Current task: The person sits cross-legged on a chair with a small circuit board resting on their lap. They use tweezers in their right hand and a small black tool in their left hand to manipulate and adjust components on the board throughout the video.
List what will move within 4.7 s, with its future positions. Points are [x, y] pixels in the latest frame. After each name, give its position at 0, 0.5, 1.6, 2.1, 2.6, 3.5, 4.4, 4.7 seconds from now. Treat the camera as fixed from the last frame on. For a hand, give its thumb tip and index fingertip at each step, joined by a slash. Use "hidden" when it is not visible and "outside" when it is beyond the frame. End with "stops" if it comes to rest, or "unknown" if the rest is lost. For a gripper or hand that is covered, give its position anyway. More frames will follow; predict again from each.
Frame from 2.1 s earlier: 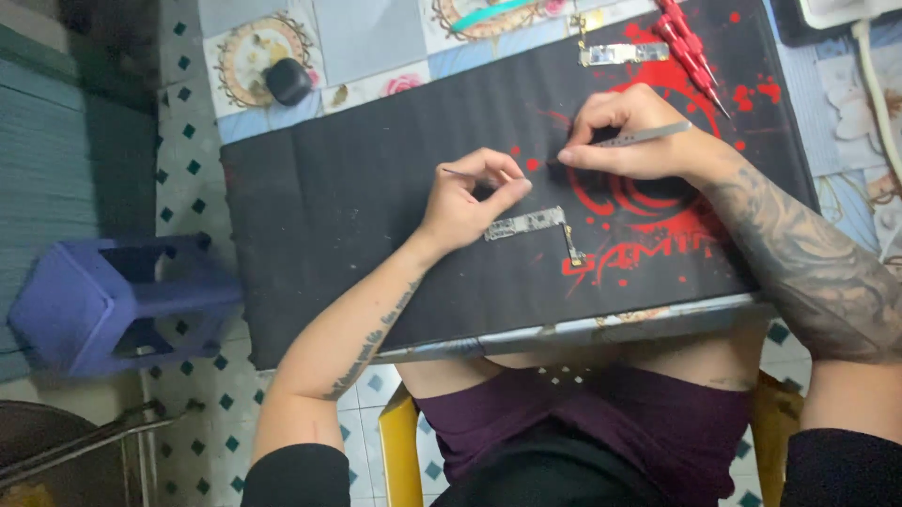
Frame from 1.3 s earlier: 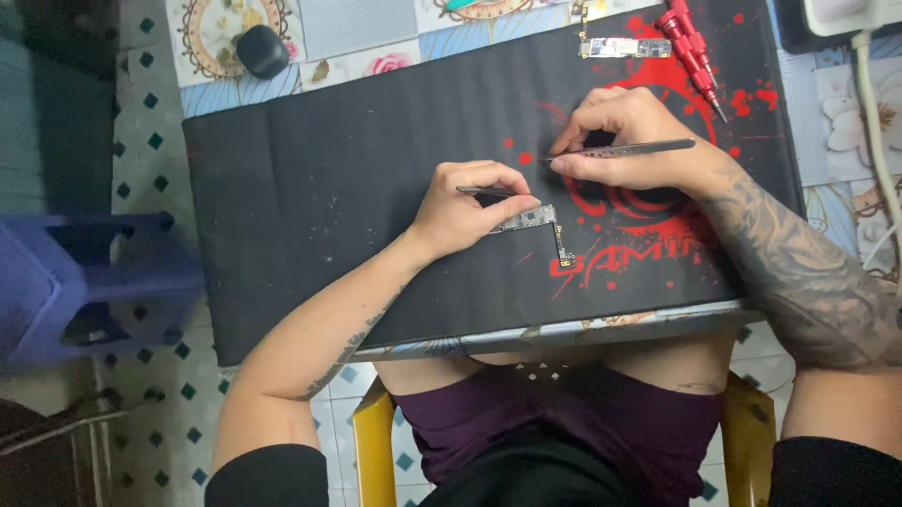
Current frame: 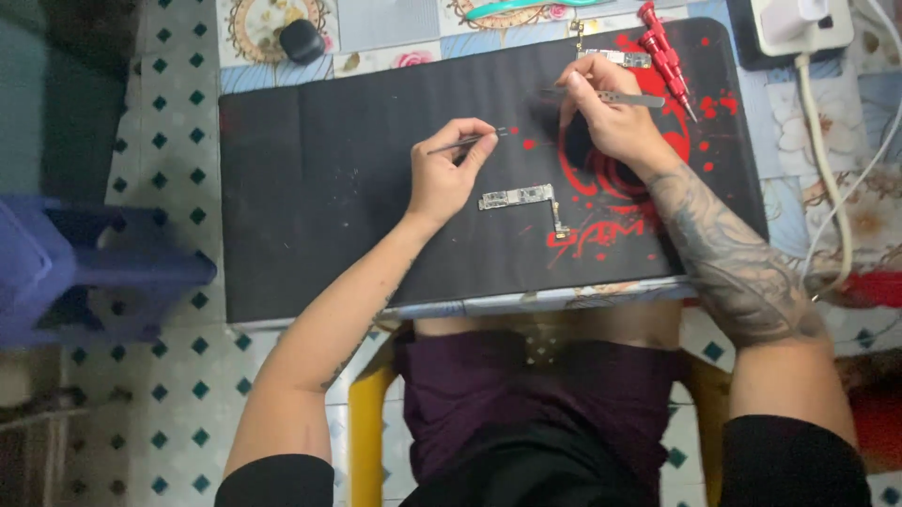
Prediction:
silver perforated tweezers: [609, 97] [597, 102] [604, 98] [592, 143] [593, 148] [598, 142] stops
black tweezers: [462, 142] [468, 137] [475, 134] [475, 156] stops
left hand: [491, 136]/[491, 137] [494, 133]/[498, 140] [503, 137]/[505, 138] [499, 169]/[506, 170] stops
right hand: [568, 75]/[563, 85] [570, 105]/[560, 99] [557, 97]/[563, 95] [548, 168]/[570, 162] [550, 173]/[561, 174] [554, 168]/[565, 168] stops

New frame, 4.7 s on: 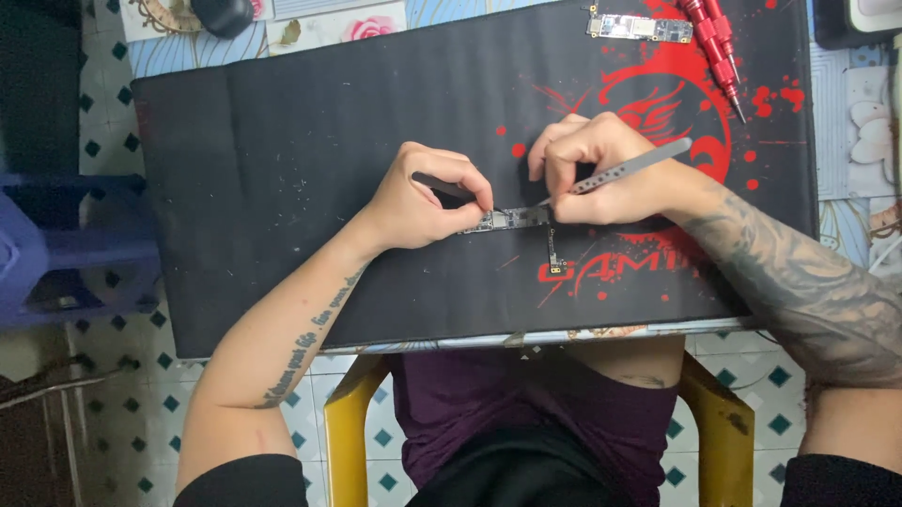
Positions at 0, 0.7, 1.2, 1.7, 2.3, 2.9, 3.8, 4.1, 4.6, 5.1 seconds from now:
silver perforated tweezers: [612, 175] [610, 179] [597, 153] [596, 182] [594, 184] [592, 187] [624, 175] [625, 179] [617, 183] [625, 170]
black tweezers: [448, 187] [449, 189] [451, 187] [454, 197] [453, 198] [453, 196] [452, 198] [453, 197] [453, 199] [454, 205]
left hand: [479, 207]/[488, 211] [479, 208]/[487, 211] [490, 201]/[490, 206] [487, 206]/[494, 215] [484, 211]/[499, 216] [488, 205]/[498, 218] [485, 203]/[497, 216] [484, 203]/[500, 217] [486, 205]/[498, 218] [494, 214]/[501, 227]
right hand: [553, 203]/[567, 206] [547, 207]/[557, 211] [537, 163]/[546, 166] [536, 194]/[546, 197] [532, 213]/[543, 211] [531, 217]/[560, 206] [551, 212]/[578, 202] [541, 211]/[573, 203] [555, 214]/[584, 205] [542, 190]/[565, 187]

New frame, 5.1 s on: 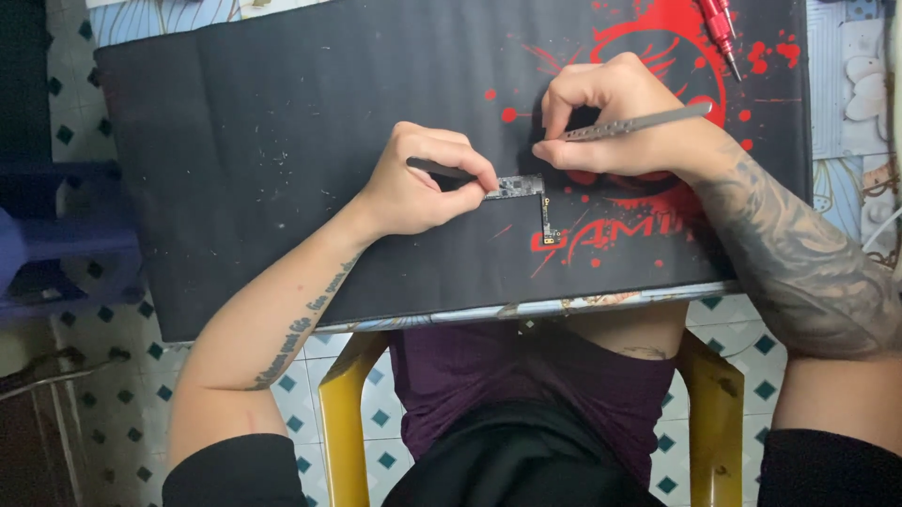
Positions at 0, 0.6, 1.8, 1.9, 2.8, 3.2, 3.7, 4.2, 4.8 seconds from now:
silver perforated tweezers: [620, 127] [599, 158] [596, 164] [601, 164] [600, 166] [608, 163] [611, 160] [601, 166] [598, 167]
right hand: [535, 151]/[559, 147] [543, 190]/[577, 177] [549, 194]/[574, 183] [553, 193]/[588, 179] [553, 191]/[574, 186] [557, 190]/[584, 182] [555, 183]/[579, 178] [550, 190]/[573, 183] [544, 191]/[568, 187]

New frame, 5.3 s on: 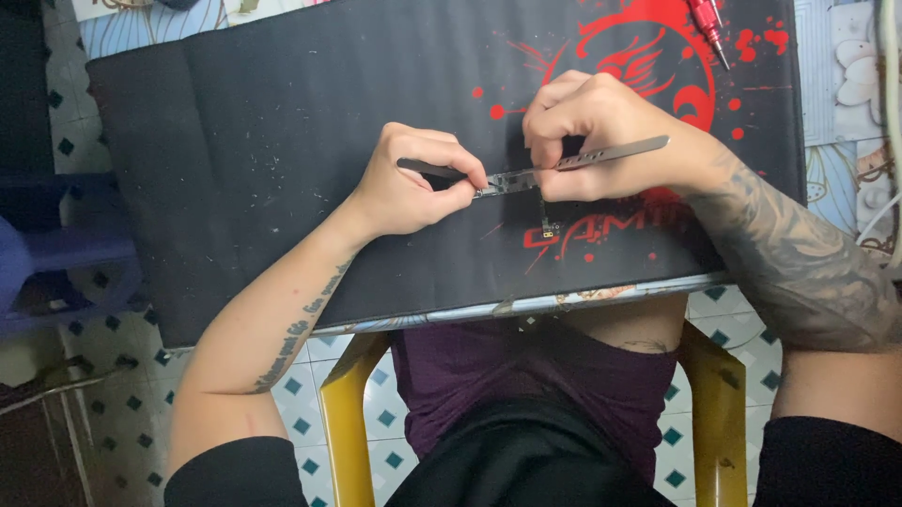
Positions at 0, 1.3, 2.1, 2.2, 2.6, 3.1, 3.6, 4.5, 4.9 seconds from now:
silver perforated tweezers: [589, 158] [585, 172] [583, 170] [582, 171] [589, 162] [585, 166] [592, 161] [591, 111] [586, 114]
left hand: [475, 177]/[483, 186] [472, 176]/[483, 188] [472, 178]/[483, 188] [474, 179]/[481, 188] [476, 173]/[483, 185] [474, 173]/[482, 185] [474, 174]/[481, 186] [486, 172]/[468, 163] [491, 179]/[477, 171]
right hand: [539, 180]/[563, 174] [533, 192]/[560, 184] [531, 199]/[556, 195] [533, 195]/[556, 190] [534, 186]/[560, 184] [533, 190]/[559, 185] [531, 188]/[556, 183] [527, 144]/[528, 123] [554, 134]/[557, 132]

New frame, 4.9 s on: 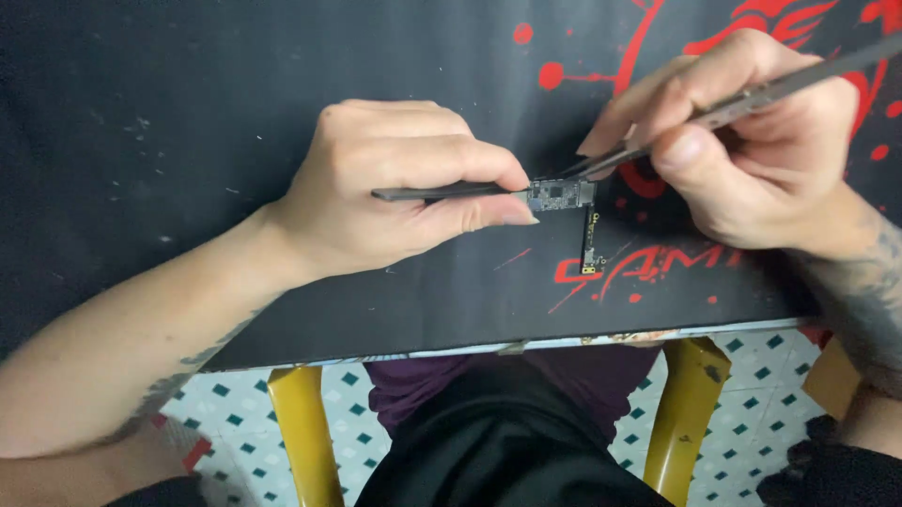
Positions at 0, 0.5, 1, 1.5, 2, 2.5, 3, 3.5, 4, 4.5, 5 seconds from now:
silver perforated tweezers: [740, 106] [717, 141] [746, 146] [672, 235] [644, 192] [714, 206] [707, 219] stops
black tweezers: [451, 190] [440, 203] [433, 244] [429, 273] [426, 299] [434, 246] [384, 267] stops
L-shaped circuit board: [547, 196] [538, 174] [547, 174] [528, 204] [543, 217] [536, 205] stops
left hand: [537, 207]/[514, 194] [526, 190]/[512, 184] [523, 214]/[502, 204] [516, 264]/[505, 267] [532, 262]/[522, 238] [512, 226]/[506, 211] [484, 228]/[502, 233] [480, 219]/[496, 233] [483, 216]/[499, 230] stops
right hand: [667, 138]/[661, 122] [686, 171]/[656, 147] [659, 156]/[637, 138] [597, 211]/[605, 202] [616, 148]/[580, 168] [602, 203]/[622, 208] [611, 219]/[599, 220] [598, 224]/[599, 227] stops

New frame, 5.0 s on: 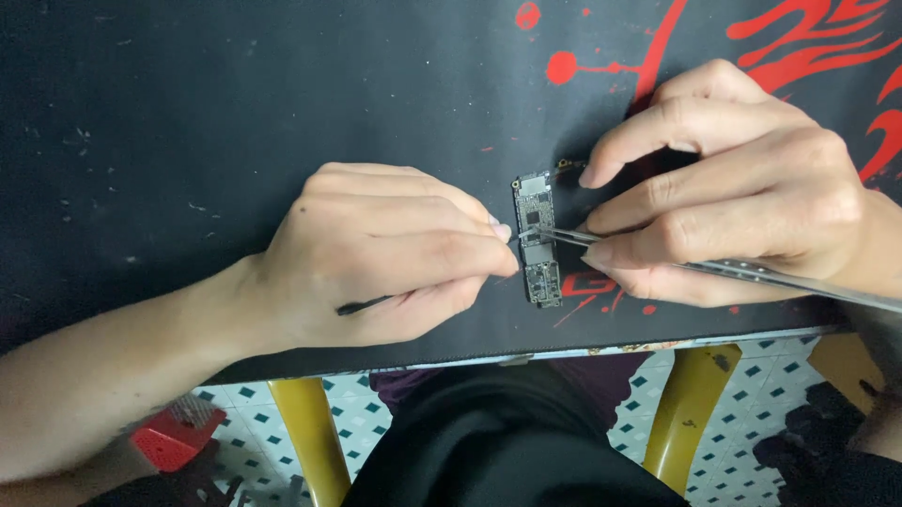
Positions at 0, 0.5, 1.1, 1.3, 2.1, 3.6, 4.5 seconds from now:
right hand: [615, 271]/[609, 263] [606, 254]/[619, 268] [616, 262]/[620, 263] [604, 250]/[619, 265] [614, 255]/[620, 259] stops

